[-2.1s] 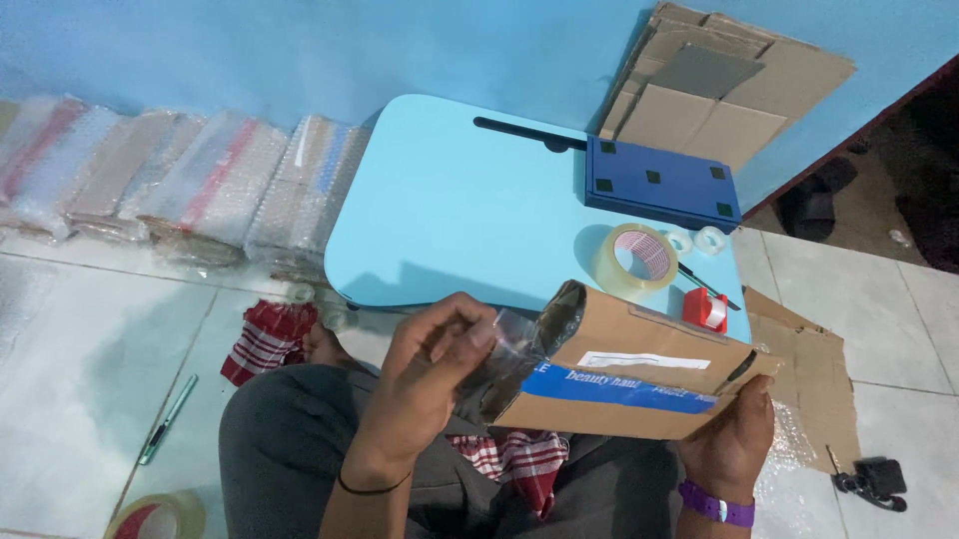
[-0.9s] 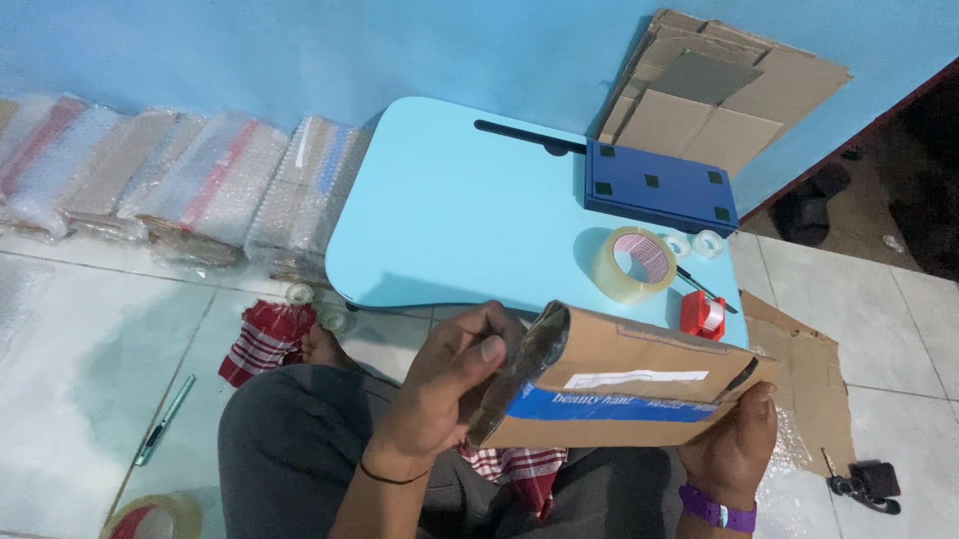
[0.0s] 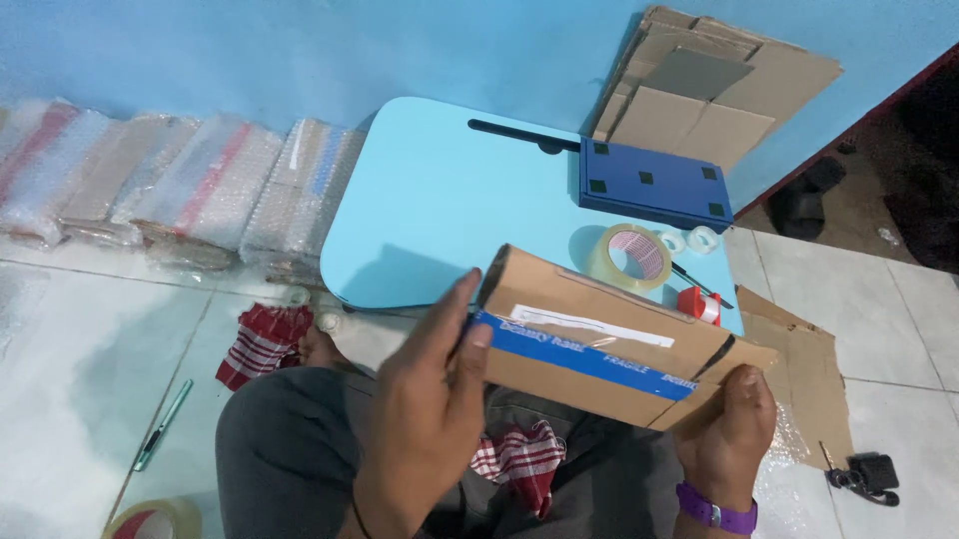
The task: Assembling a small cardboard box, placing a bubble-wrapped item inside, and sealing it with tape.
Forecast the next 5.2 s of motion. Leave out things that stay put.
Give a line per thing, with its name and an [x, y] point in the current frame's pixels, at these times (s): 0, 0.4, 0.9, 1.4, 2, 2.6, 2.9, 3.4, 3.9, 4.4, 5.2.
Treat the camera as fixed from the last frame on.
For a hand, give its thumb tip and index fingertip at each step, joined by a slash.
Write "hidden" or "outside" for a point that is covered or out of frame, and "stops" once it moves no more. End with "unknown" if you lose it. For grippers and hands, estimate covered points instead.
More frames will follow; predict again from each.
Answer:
flat brown cardboard box with blue print: [602, 341] [598, 351] [532, 289] [456, 262] [456, 255] [456, 258] [456, 260] [455, 256] [462, 248] [481, 256] [463, 227]
left hand: [483, 336]/[474, 272] [466, 310]/[478, 283] [383, 289]/[407, 252] [362, 311]/[397, 236] [475, 261]/[467, 225] [478, 267]/[462, 231] [474, 268]/[461, 232] [472, 264]/[463, 229] [484, 262]/[475, 220] [412, 281]/[423, 234] [488, 241]/[482, 206]
right hand: [750, 366]/[726, 350] [744, 366]/[724, 399] [648, 327]/[640, 294] [558, 316]/[535, 275] [478, 290]/[488, 244] [481, 289]/[489, 245] [478, 306]/[489, 246] [477, 304]/[488, 242] [482, 303]/[495, 236] [558, 282]/[552, 228] [485, 234]/[491, 205]

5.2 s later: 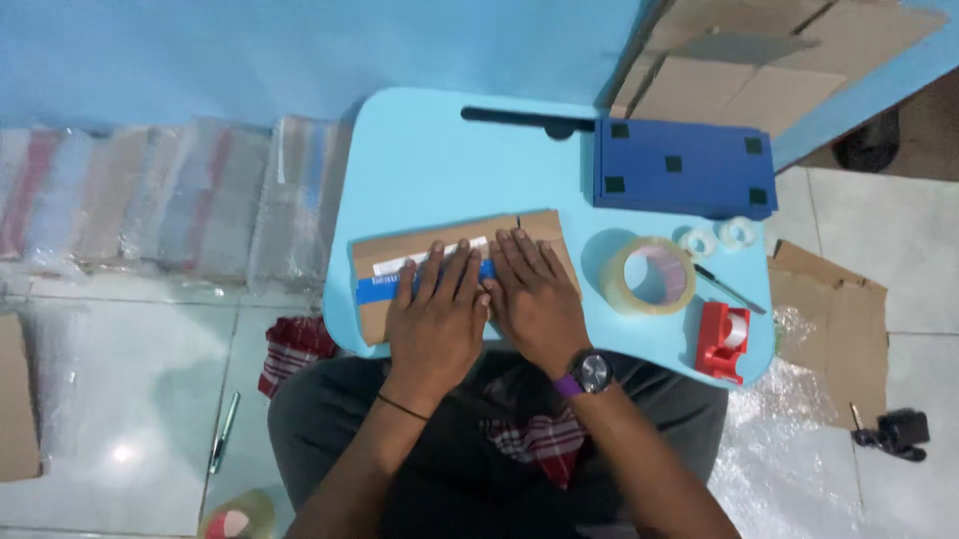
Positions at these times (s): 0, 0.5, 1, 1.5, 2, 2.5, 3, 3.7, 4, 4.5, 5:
flat brown cardboard box with blue print: [462, 275] [463, 283] [458, 299] [485, 353] [491, 272] [474, 251] [462, 252] [463, 250] [467, 251] [466, 256] [453, 260]
left hand: [488, 293]/[480, 252] [473, 310]/[456, 262] [493, 320]/[475, 265] [479, 320]/[442, 281] [454, 272]/[428, 234] [483, 290]/[470, 245] [453, 285]/[433, 224] [471, 282]/[475, 245] [471, 296]/[476, 264] [379, 266]/[338, 243] [386, 291]/[335, 255]
right hand: [486, 279]/[490, 243] [496, 288]/[499, 256] [512, 300]/[492, 282] [551, 330]/[553, 288] [615, 367]/[597, 335] [494, 286]/[503, 245] [504, 277]/[501, 258] [481, 276]/[484, 242] [486, 270]/[489, 244] [534, 275]/[536, 235] [570, 276]/[620, 235]

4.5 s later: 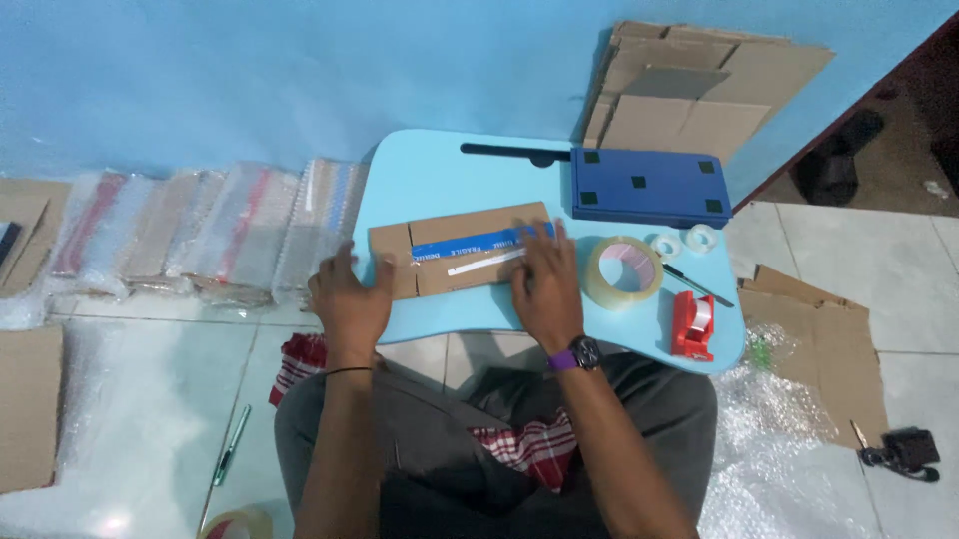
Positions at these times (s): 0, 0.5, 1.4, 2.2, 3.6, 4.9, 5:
flat brown cardboard box with blue print: [462, 250] [450, 248] [446, 274] [446, 275] [439, 265] stops
left hand: [387, 262]/[354, 241] [392, 273]/[351, 247] [324, 288]/[335, 272] [391, 298]/[382, 266] [532, 282]/[517, 234] [542, 271]/[521, 228] [544, 270]/[521, 228]
right hand: [520, 263]/[521, 230] [550, 262]/[591, 226] [548, 277]/[537, 238] [552, 249]/[547, 247] [551, 229]/[556, 238] [551, 230]/[543, 232] [551, 229]/[543, 231]

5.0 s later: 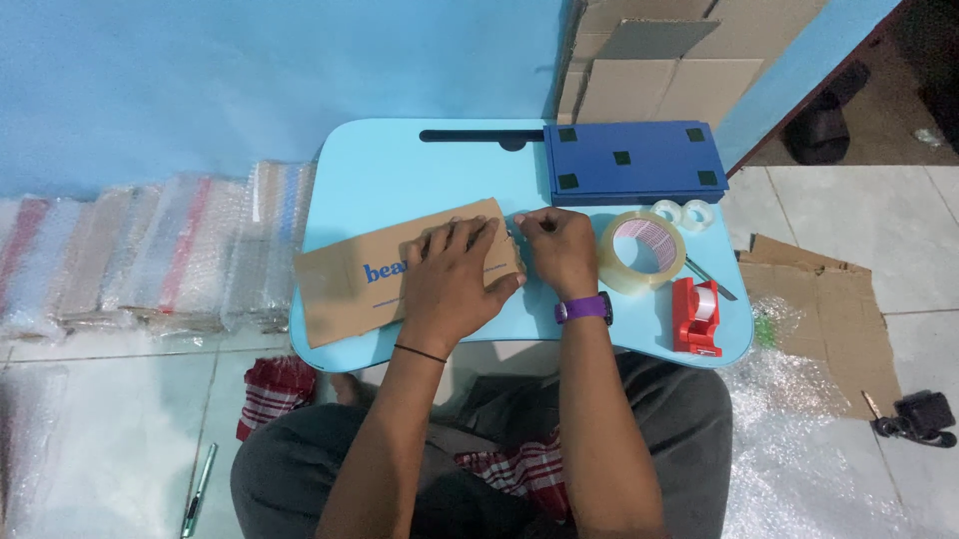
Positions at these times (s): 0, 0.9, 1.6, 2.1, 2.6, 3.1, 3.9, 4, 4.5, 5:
flat brown cardboard box with blue print: [408, 271] [409, 272] [416, 277] [423, 287] stops
left hand: [522, 268]/[492, 221] [527, 272]/[492, 224] [507, 214]/[498, 222] [508, 233]/[503, 225] [500, 228]/[503, 201] [500, 228]/[511, 210] [505, 219]/[513, 195] [502, 222]/[513, 199] [515, 220]/[515, 232] [454, 180]/[451, 146]
right hand: [527, 218]/[519, 221] [529, 216]/[525, 226] [535, 216]/[532, 226] [534, 218]/[530, 227] [519, 222]/[513, 227] [496, 246]/[495, 237] [539, 240]/[534, 223] [544, 238]/[538, 216] [527, 245]/[535, 214] [530, 249]/[524, 220]

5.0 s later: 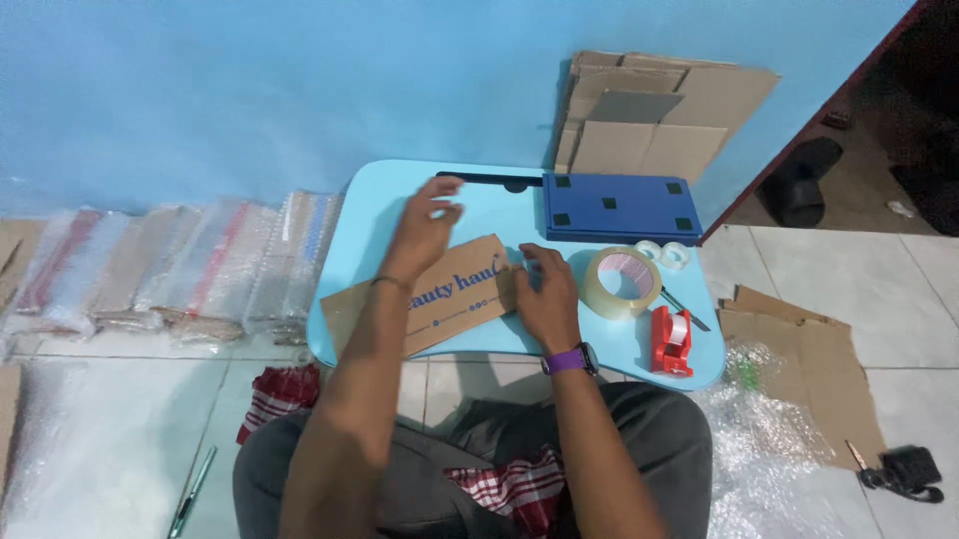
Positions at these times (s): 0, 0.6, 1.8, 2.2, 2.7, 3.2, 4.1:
flat brown cardboard box with blue print: [423, 301] [418, 313] [435, 256] [446, 273] [444, 266] [446, 275] [453, 267]
left hand: [461, 210]/[461, 182] [346, 389]/[337, 315] [342, 276]/[338, 252] [349, 277]/[353, 267] [380, 281]/[344, 252] [387, 284]/[346, 246] [420, 301]/[401, 265]
right hand: [522, 272]/[519, 248] [487, 310]/[486, 270] [536, 262]/[527, 233] [541, 263]/[521, 244] [518, 276]/[545, 230] [524, 281]/[558, 237] [497, 286]/[504, 259]

